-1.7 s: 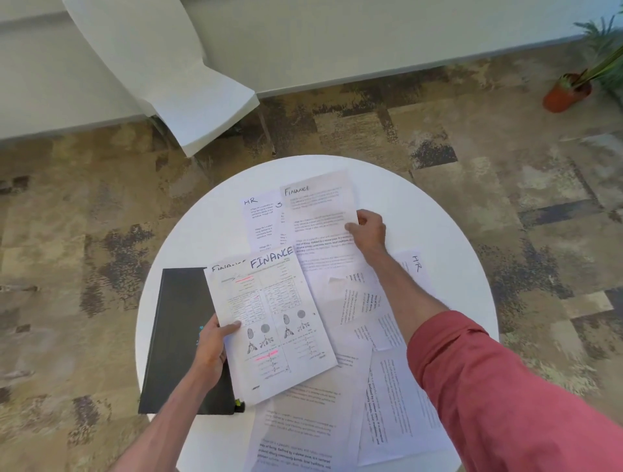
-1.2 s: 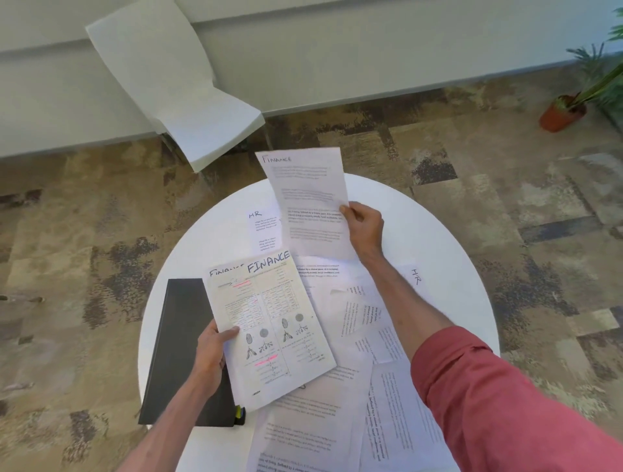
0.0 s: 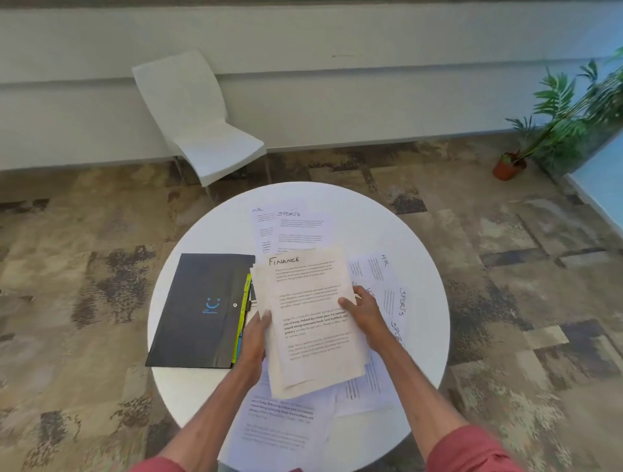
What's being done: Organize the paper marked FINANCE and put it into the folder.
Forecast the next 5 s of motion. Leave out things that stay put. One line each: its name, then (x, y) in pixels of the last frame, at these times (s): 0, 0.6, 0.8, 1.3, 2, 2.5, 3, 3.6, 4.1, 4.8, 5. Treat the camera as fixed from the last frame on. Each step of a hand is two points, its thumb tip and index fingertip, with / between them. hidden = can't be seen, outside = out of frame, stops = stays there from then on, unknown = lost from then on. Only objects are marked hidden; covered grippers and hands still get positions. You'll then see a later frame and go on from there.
stack of FINANCE papers: (308, 326) (301, 311) (296, 291) (298, 313) (300, 306) (305, 323) (311, 308) (316, 309) (313, 308) (295, 316) (286, 321)
text sheet marked FINANCE: (311, 316) (301, 308) (296, 289) (298, 313) (300, 305) (304, 322) (311, 308) (316, 309) (313, 308) (295, 316) (286, 321)
left hand: (270, 313)/(278, 309) (273, 318)/(277, 308) (265, 302)/(266, 294) (267, 328)/(267, 317) (270, 320)/(274, 315) (269, 327)/(278, 318) (234, 315)/(229, 307) (236, 329)/(228, 306) (211, 320)/(209, 302) (209, 334)/(213, 301) (215, 333)/(218, 299)
right hand: (340, 300)/(343, 295) (333, 305)/(330, 295) (330, 292)/(324, 293) (327, 322)/(326, 312) (333, 315)/(329, 310) (332, 303)/(327, 305) (342, 298)/(336, 297) (347, 301)/(341, 301) (343, 302)/(338, 300) (323, 299)/(319, 300) (310, 299)/(305, 301)

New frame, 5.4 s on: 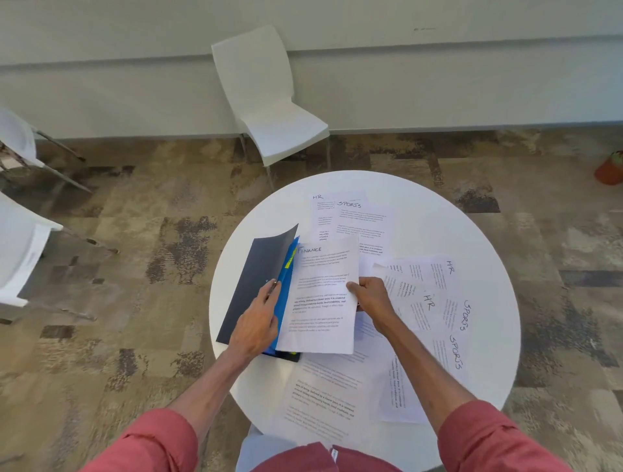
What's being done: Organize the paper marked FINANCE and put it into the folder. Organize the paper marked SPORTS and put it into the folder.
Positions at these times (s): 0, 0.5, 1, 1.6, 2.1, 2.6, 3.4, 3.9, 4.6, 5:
stack of FINANCE papers: (319, 296) (306, 299) (302, 302) (298, 298) hidden hidden hidden hidden hidden hidden
text sheet marked FINANCE: (319, 296) (306, 299) (302, 302) (298, 298) hidden hidden hidden hidden hidden hidden
black folder with smiley logo: (258, 292) (265, 292) (275, 295) (269, 291) (259, 288) stops
sheet marked SPORTS: (329, 391) (329, 391) (329, 391) (329, 391) (329, 391) (329, 391) (333, 386) (347, 351) (330, 354) (330, 358)
left hand: (270, 315)/(276, 284) (279, 312)/(284, 284) (293, 317)/(292, 286) (292, 317)/(289, 284) (283, 326)/(288, 291) (307, 375)/(317, 339) (310, 378)/(316, 341) (332, 335)/(319, 313) (312, 345)/(314, 337) (312, 348)/(314, 342)
right hand: (350, 287)/(345, 291) (323, 291)/(318, 298) (313, 302)/(311, 309) (311, 306)/(307, 309) (377, 317)/(372, 320) (385, 351)/(387, 334) (364, 366)/(365, 353) (387, 328)/(383, 317) (433, 377)/(470, 375) (448, 376)/(458, 368)

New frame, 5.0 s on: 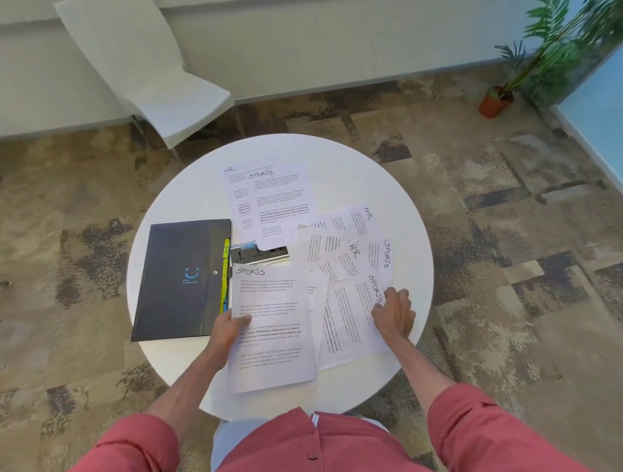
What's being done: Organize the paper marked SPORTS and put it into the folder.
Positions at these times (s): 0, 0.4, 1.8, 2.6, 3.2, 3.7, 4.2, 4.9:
sheet marked SPORTS: (273, 326) (274, 335) (275, 334) (270, 321) (234, 303) hidden hidden hidden
sheet marked SPORTS: (349, 320) (347, 302) (373, 248) (310, 301) (267, 277) (248, 245) (238, 252) (233, 259)
left hand: (250, 321)/(251, 316) (250, 331)/(255, 326) (247, 334)/(257, 324) (279, 289)/(280, 285) (237, 286)/(240, 272) (225, 254)/(228, 248) (214, 255)/(217, 253) (210, 263)/(213, 262)
right hand: (379, 309)/(386, 300) (363, 272)/(374, 270) (398, 256)/(392, 243) (334, 292)/(333, 281) (314, 240)/(314, 238) (286, 243)/(279, 236) (288, 215)/(312, 203) (284, 209)/(315, 193)

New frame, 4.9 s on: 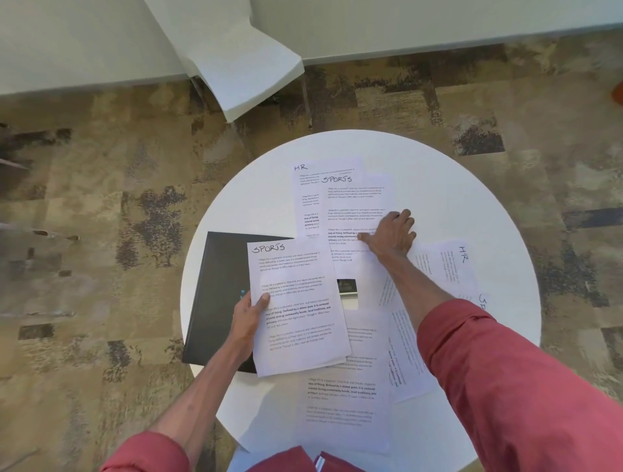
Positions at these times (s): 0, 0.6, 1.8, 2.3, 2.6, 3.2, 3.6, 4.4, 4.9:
sheet marked SPORTS: (298, 305) (295, 307) (301, 324) (323, 331) (305, 343) hidden hidden hidden hidden
sheet marked SPORTS: (356, 222) (352, 218) (418, 199) (447, 243) (363, 310) (351, 345) (332, 342) (303, 336) (307, 338)
sheet marked SPORTS: (473, 302) (473, 302) (473, 302) (473, 302) (473, 302) (473, 302) (473, 302) (473, 302) (418, 312)
sheet marked HR: (407, 355) (407, 355) (407, 355) (407, 355) (407, 355) (407, 355) (420, 354) (384, 338) (366, 318)
left hand: (270, 297)/(272, 292) (266, 300)/(268, 295) (268, 317)/(272, 310) (291, 326)/(293, 317) (316, 329)/(315, 315) (322, 348)/(322, 331) (308, 346)/(307, 336) (281, 349)/(277, 332) (283, 346)/(280, 329)
right hand: (359, 235)/(399, 219) (363, 240)/(387, 218) (468, 219)/(468, 220) (456, 277)/(447, 280) (407, 307)/(412, 316) (388, 345)/(397, 324) (434, 365)/(471, 348) (416, 308)/(406, 305) (419, 306)/(419, 288)

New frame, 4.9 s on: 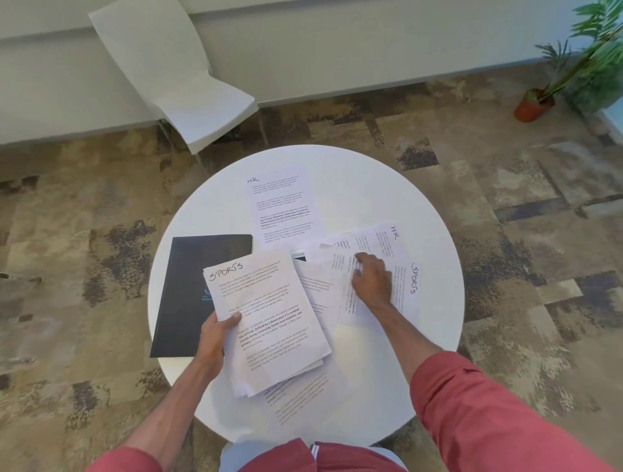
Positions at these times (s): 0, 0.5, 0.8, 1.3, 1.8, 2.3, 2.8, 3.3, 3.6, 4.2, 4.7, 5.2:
sheet marked SPORTS: (268, 319) (292, 318) (293, 324) (299, 324) (299, 320) (301, 316) (292, 329) (274, 319) hidden hidden hidden hidden
sheet marked SPORTS: (365, 287) (370, 291) (368, 290) (372, 282) (377, 264) (413, 206) (348, 285) (324, 317) (314, 329) (289, 307) (289, 323) (293, 316)
left hand: (243, 319)/(240, 307) (265, 316)/(265, 305) (267, 323)/(266, 311) (272, 322)/(270, 309) (275, 317)/(273, 305) (276, 313)/(274, 302) (286, 313)/(285, 302) (288, 306)/(289, 298) (283, 316)/(284, 303) (256, 311)/(254, 297) (261, 324)/(256, 309) (265, 316)/(257, 299)
right hand: (359, 274)/(359, 260) (385, 309)/(420, 311) (405, 305)/(410, 301) (396, 297)/(403, 291) (383, 285)/(385, 280) (438, 227)/(435, 223) (381, 253)/(380, 244) (352, 293)/(352, 280) (343, 304)/(345, 295) (330, 291)/(334, 271) (323, 309)/(334, 283) (327, 311)/(338, 287)

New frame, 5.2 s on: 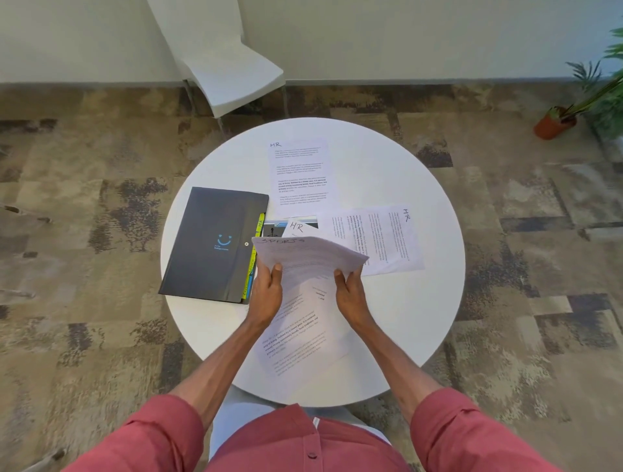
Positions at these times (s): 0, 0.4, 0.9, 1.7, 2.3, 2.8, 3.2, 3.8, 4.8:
sheet marked SPORTS: (309, 260) (313, 260) (307, 273) (327, 266) (330, 273) stops
left hand: (278, 264)/(271, 248) (281, 262)/(280, 244) (275, 270)/(280, 256) (246, 260)/(237, 245) (240, 251)/(243, 239) (239, 260)/(218, 228) (208, 267)/(222, 232) (238, 275)/(214, 232) (209, 266)/(215, 249)
right hand: (337, 268)/(350, 249) (347, 252)/(346, 252) (335, 262)/(328, 258) (352, 256)/(347, 252) (356, 264)/(350, 258) stops

